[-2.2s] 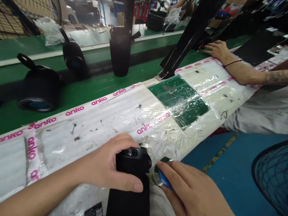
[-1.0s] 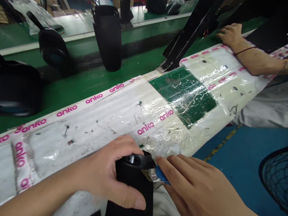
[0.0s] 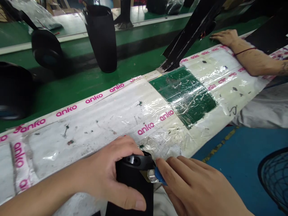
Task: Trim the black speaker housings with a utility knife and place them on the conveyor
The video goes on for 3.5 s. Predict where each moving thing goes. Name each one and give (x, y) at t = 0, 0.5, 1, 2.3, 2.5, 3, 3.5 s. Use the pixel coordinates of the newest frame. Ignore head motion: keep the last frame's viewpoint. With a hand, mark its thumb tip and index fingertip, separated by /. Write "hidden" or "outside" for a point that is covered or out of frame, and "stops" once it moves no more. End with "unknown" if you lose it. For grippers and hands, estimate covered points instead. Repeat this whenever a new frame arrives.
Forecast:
black speaker housing: (132, 186) (135, 190) (136, 209) (130, 206) (131, 198) (132, 195) (132, 196)
blue utility knife: (158, 175) (157, 171) (264, 184) (168, 200) (157, 187) (158, 187) (155, 178)
left hand: (148, 214)/(144, 171) (154, 205)/(141, 177) (143, 193)/(137, 173) (150, 215)/(137, 173) outside/(137, 173) outside/(140, 169) (140, 208)/(140, 166)
right hand: (173, 173)/(154, 162) (180, 185)/(164, 182) (218, 183)/(208, 181) (166, 203)/(154, 181) (159, 190)/(150, 173) (163, 191)/(153, 174) (167, 179)/(154, 177)

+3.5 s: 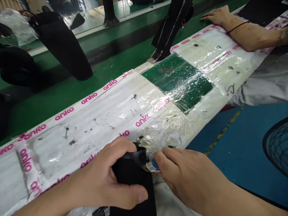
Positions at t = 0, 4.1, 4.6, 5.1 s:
black speaker housing: (133, 182) (5, 112) stops
black speaker housing: (188, 13) (129, 182) (153, 179) (135, 190)
left hand: (142, 192)/(138, 154) (133, 181)/(124, 128) (167, 187)/(141, 149) (142, 190)/(131, 165)

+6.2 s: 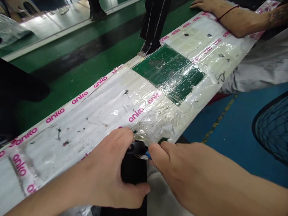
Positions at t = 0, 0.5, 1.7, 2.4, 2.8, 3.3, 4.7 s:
black speaker housing: (133, 175) (132, 177) (134, 172) (136, 192) (135, 189) (146, 182) (129, 172)
blue utility knife: (148, 155) hidden (148, 155) (143, 148) (195, 165) (186, 171) (151, 156)
left hand: (137, 178)/(127, 158) (143, 175)/(126, 158) (140, 173)/(128, 159) (145, 169)/(128, 158) (141, 179)/(127, 155) (145, 201)/(135, 152) (145, 186)/(126, 160)

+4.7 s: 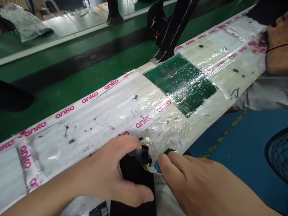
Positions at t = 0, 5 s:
black speaker housing: (135, 181) (19, 102)
left hand: (151, 200)/(133, 168) (168, 182)/(159, 135)

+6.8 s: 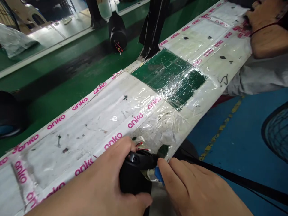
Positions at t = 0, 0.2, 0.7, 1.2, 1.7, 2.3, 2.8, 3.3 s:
black speaker housing: (134, 182) (138, 183) (138, 193) (139, 189) (140, 188) (142, 187) (142, 197) (141, 196)
blue utility knife: (158, 174) (159, 171) (170, 175) (161, 174) (160, 175) (159, 171) (159, 169) (187, 189)
left hand: (136, 188)/(134, 162) (141, 185)/(136, 164) (147, 183)/(137, 170) (147, 182)/(137, 169) (148, 184)/(138, 169) (149, 184)/(141, 167) (149, 180)/(140, 171) (139, 187)/(140, 139)
right hand: (176, 176)/(156, 162) (183, 187)/(161, 171) (191, 182)/(168, 169) (188, 188)/(161, 169) (188, 191)/(161, 173) (186, 189)/(160, 167) (179, 183)/(160, 169) (160, 206)/(164, 170)

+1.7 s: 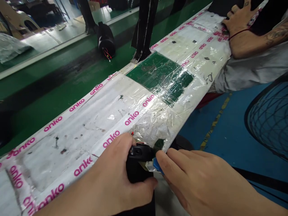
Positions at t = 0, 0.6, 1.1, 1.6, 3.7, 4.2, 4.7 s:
black speaker housing: (139, 178) (140, 176) (141, 186) (138, 182) (136, 169) stops
blue utility knife: (156, 165) (156, 162) (156, 161) (180, 172) hidden hidden (157, 161)
left hand: (145, 174)/(135, 160) (147, 174)/(139, 159) (146, 170)/(138, 162) (137, 175)/(136, 132) (146, 189)/(128, 153) stops
right hand: (182, 176)/(157, 162) (180, 175)/(156, 157) (175, 172)/(157, 161) (156, 190)/(159, 159) unknown

